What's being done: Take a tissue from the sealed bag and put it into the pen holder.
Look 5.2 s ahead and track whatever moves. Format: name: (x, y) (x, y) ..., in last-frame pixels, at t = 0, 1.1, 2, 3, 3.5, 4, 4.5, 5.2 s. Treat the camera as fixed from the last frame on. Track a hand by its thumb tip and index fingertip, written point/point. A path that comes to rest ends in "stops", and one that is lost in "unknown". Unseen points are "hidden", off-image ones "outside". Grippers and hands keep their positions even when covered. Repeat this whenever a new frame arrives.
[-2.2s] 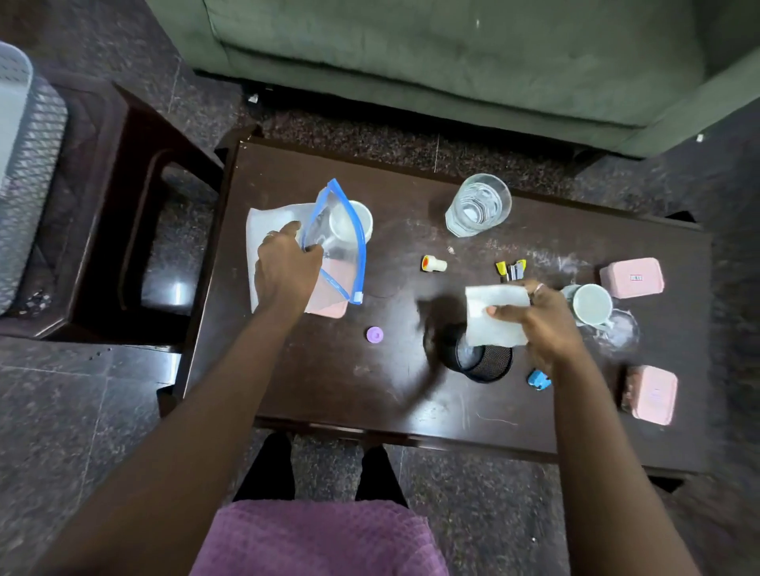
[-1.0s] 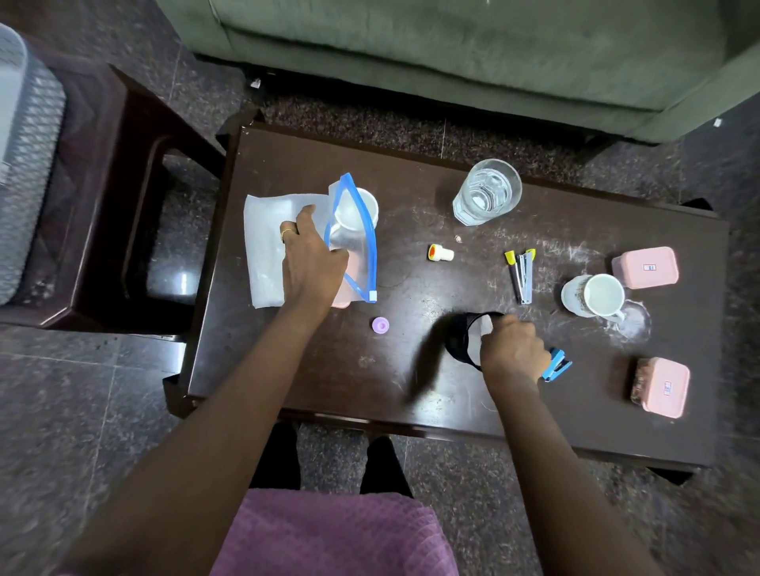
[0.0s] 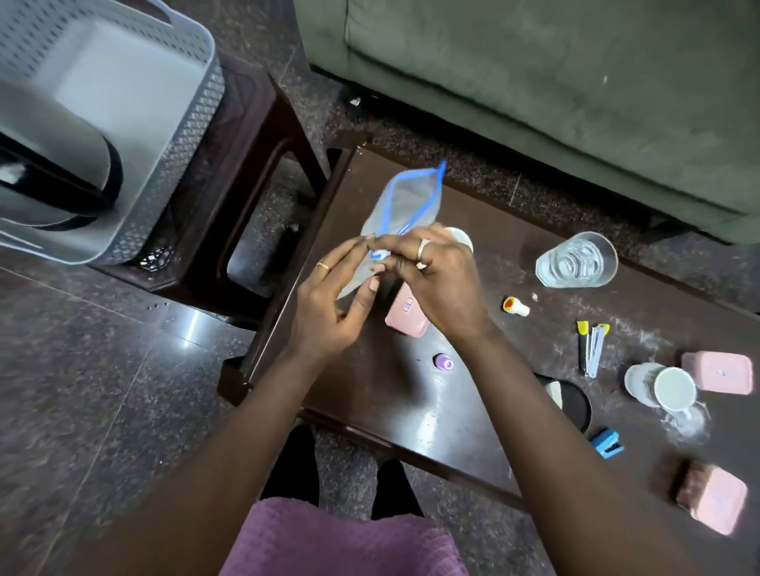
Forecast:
clear zip bag with blue seal: (395, 220) (338, 265) (360, 250) (350, 277) (359, 276) (380, 294) (381, 288) (357, 250)
left hand: (372, 271)/(364, 240) (308, 223)/(310, 216) (281, 212)/(291, 208) (360, 191)/(358, 152) (371, 173)/(379, 168) (316, 239)/(324, 254) (315, 266)/(318, 255) (286, 202)/(290, 219)
right hand: (382, 256)/(373, 241) (329, 231)/(321, 216) (431, 231)/(423, 213) (386, 262)/(384, 251) (397, 279)/(398, 271) (409, 258)/(417, 265) (414, 255)/(438, 237) (408, 209)/(420, 220)

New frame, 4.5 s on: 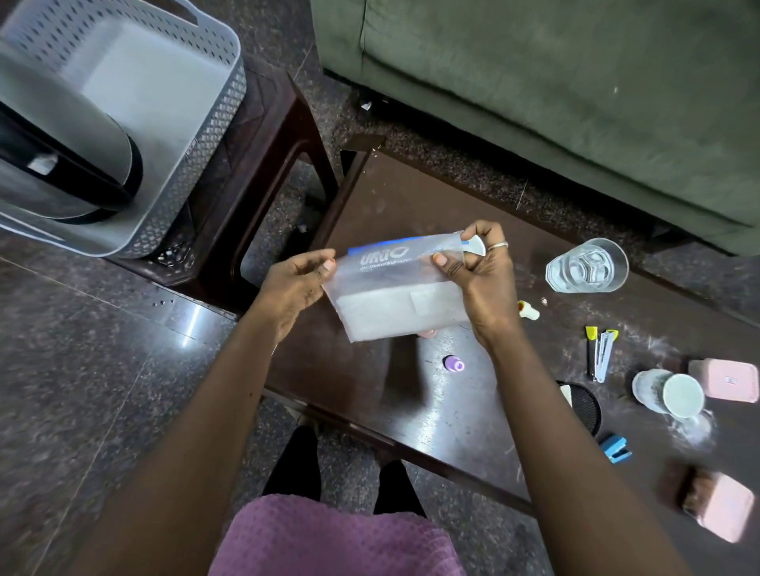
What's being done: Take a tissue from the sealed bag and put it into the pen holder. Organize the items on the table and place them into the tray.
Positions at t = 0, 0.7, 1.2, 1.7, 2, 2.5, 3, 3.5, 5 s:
white folded tissue: (566, 394) (566, 394) (566, 394) (566, 394) (566, 394) (566, 394) (682, 324) (645, 286) (645, 298)
clear zip bag with blue seal: (397, 289) (373, 251) (369, 229) (382, 228) (377, 233) stops
black mesh pen holder: (582, 407) (582, 407) (582, 407) (582, 407) (582, 407) (575, 401) (696, 332) (658, 294) (641, 299)
left hand: (333, 265)/(336, 255) (307, 202)/(310, 218) (340, 225)/(307, 227) (370, 255)/(349, 226) (449, 269)/(455, 236) (546, 351)/(550, 322) (614, 311)/(599, 232) (596, 293)/(607, 234) (590, 333)/(566, 262)
right hand: (434, 257)/(459, 239) (427, 211)/(438, 222) (414, 222)/(423, 195) (397, 259)/(390, 225) (470, 280)/(475, 255) (525, 403)/(571, 375) (631, 334)/(686, 298) (609, 298)/(662, 261) (598, 363)/(671, 332)

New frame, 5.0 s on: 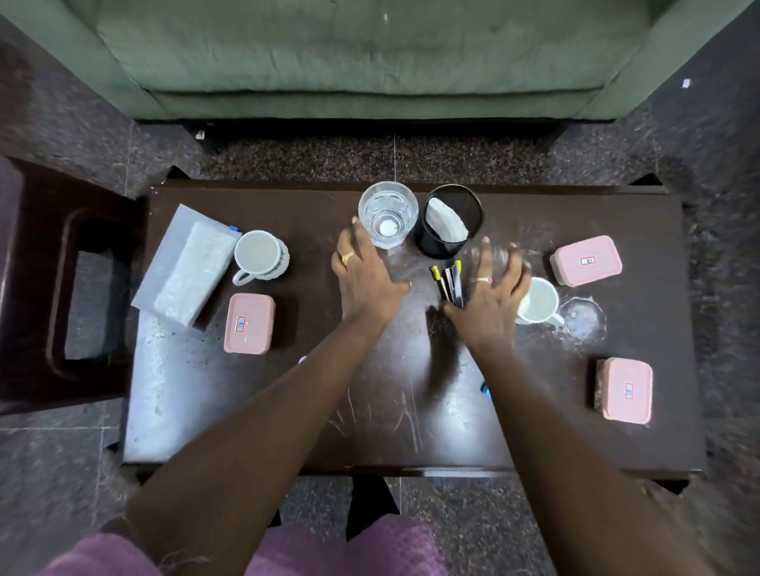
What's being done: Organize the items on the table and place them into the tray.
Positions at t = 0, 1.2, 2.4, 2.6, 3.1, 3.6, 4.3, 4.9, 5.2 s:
white mug: (260, 257) (243, 245) hidden hidden hidden outside stops
white mug: (537, 302) (353, 301) outside outside outside stops
pink lidded box: (249, 323) (249, 323) (249, 323) (249, 323) (249, 323) (249, 323) (249, 323) (284, 304) (326, 293)
left hand: (410, 279)/(350, 220) (254, 257)/(218, 218) unknown
right hand: (439, 303)/(490, 242) (328, 322)/(340, 278) unknown

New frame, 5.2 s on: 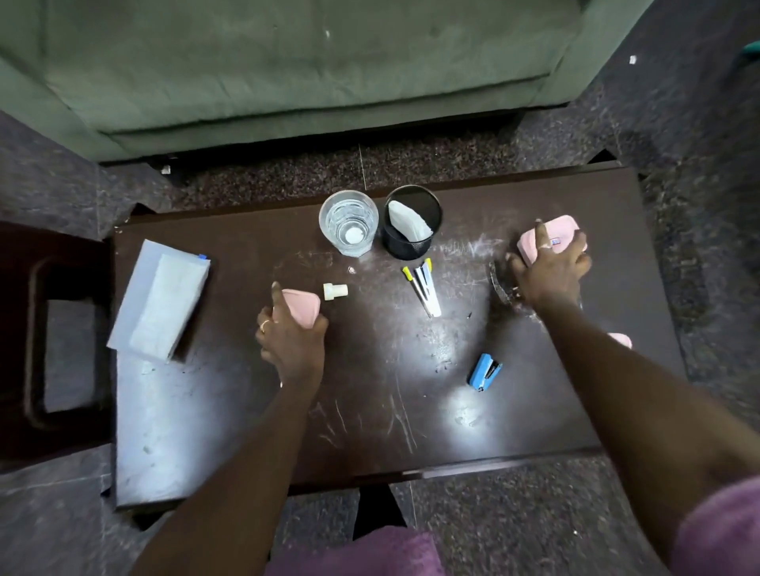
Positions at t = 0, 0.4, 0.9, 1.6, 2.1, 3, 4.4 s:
pink lidded box: (299, 309) (287, 308) (155, 312) outside outside outside outside
pink lidded box: (549, 240) (541, 255) (312, 325) outside outside stops
pink lidded box: (620, 341) (620, 341) (620, 341) hidden hidden hidden (562, 336)
left hand: (321, 317)/(273, 285) (311, 314)/(262, 287) (206, 314)/(148, 286) outside outside (114, 311)/(106, 285) (515, 335)/(513, 314)
right hand: (514, 255)/(539, 226) (506, 271)/(520, 269) (293, 361)/(286, 338) outside outside (136, 307)/(151, 288) (540, 363)/(580, 334)

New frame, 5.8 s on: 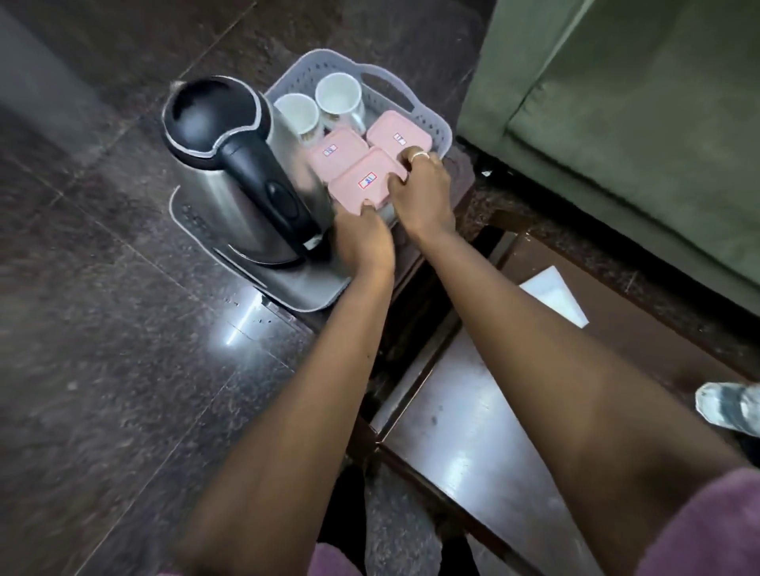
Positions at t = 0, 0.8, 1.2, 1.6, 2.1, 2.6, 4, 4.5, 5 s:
bunch of pens with yellow caps: (754, 501) (754, 501) (754, 501) (754, 501) (759, 494) (745, 495) (348, 200) (334, 244) (337, 250)
small blue stapler: outside outside outside outside outside outside (369, 207) (357, 231) (345, 253)
left hand: (363, 203)/(347, 195) (383, 224)/(372, 191) (539, 364)/(551, 338) (677, 473)/(685, 446) outside/(740, 491) (748, 521)/(724, 493) (340, 217)/(338, 214) (314, 254)/(309, 253) (345, 229)/(347, 214)

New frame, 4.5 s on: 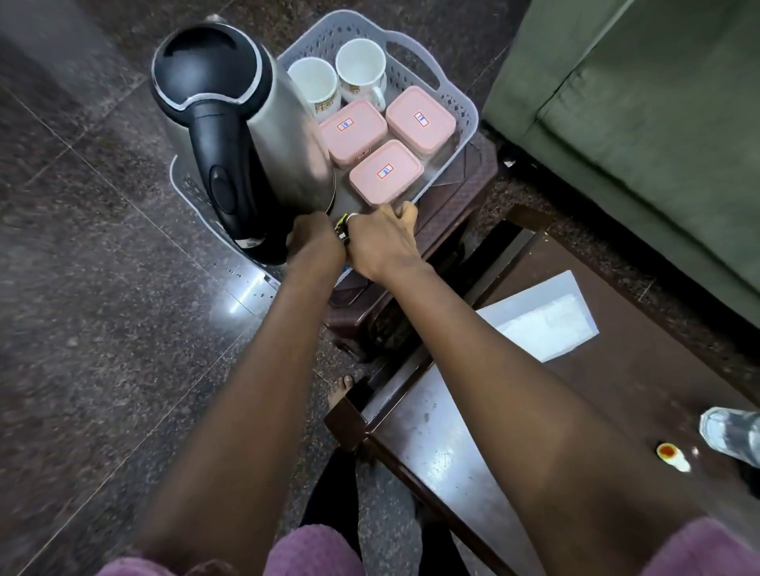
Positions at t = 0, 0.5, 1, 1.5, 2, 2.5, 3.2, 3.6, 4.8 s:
clear zip bag with blue seal: (540, 318) (540, 318) (540, 318) (540, 318) (540, 318) (540, 318) (540, 318) (540, 318) (546, 299)
bunch of pens with yellow caps: (342, 227) (344, 234) (346, 242) stops
small blue stapler: (367, 216) (352, 239) (339, 259) stops
small purple bottle: (577, 487) (577, 487) (577, 487) (584, 494) (575, 474) (443, 267) (350, 199) stops
small cream bottle with orange base: (673, 456) (673, 456) (673, 456) (673, 453) (619, 452) (482, 269) (364, 215) (371, 220) (371, 220)
left hand: (320, 236)/(314, 234) (354, 213)/(358, 196) (549, 385)/(557, 376) (595, 526)/(599, 475) (582, 480)/(578, 472) (454, 271)/(444, 259) (348, 199)/(346, 205) (466, 243)/(466, 232) (542, 302)/(547, 283)
right hand: (353, 239)/(350, 237) (418, 230)/(404, 214) (564, 400)/(556, 381) (651, 473)/(663, 440) (620, 466)/(610, 449) (483, 277)/(493, 256) (369, 211)/(376, 206) (506, 258)/(510, 252) (575, 269)/(572, 273)

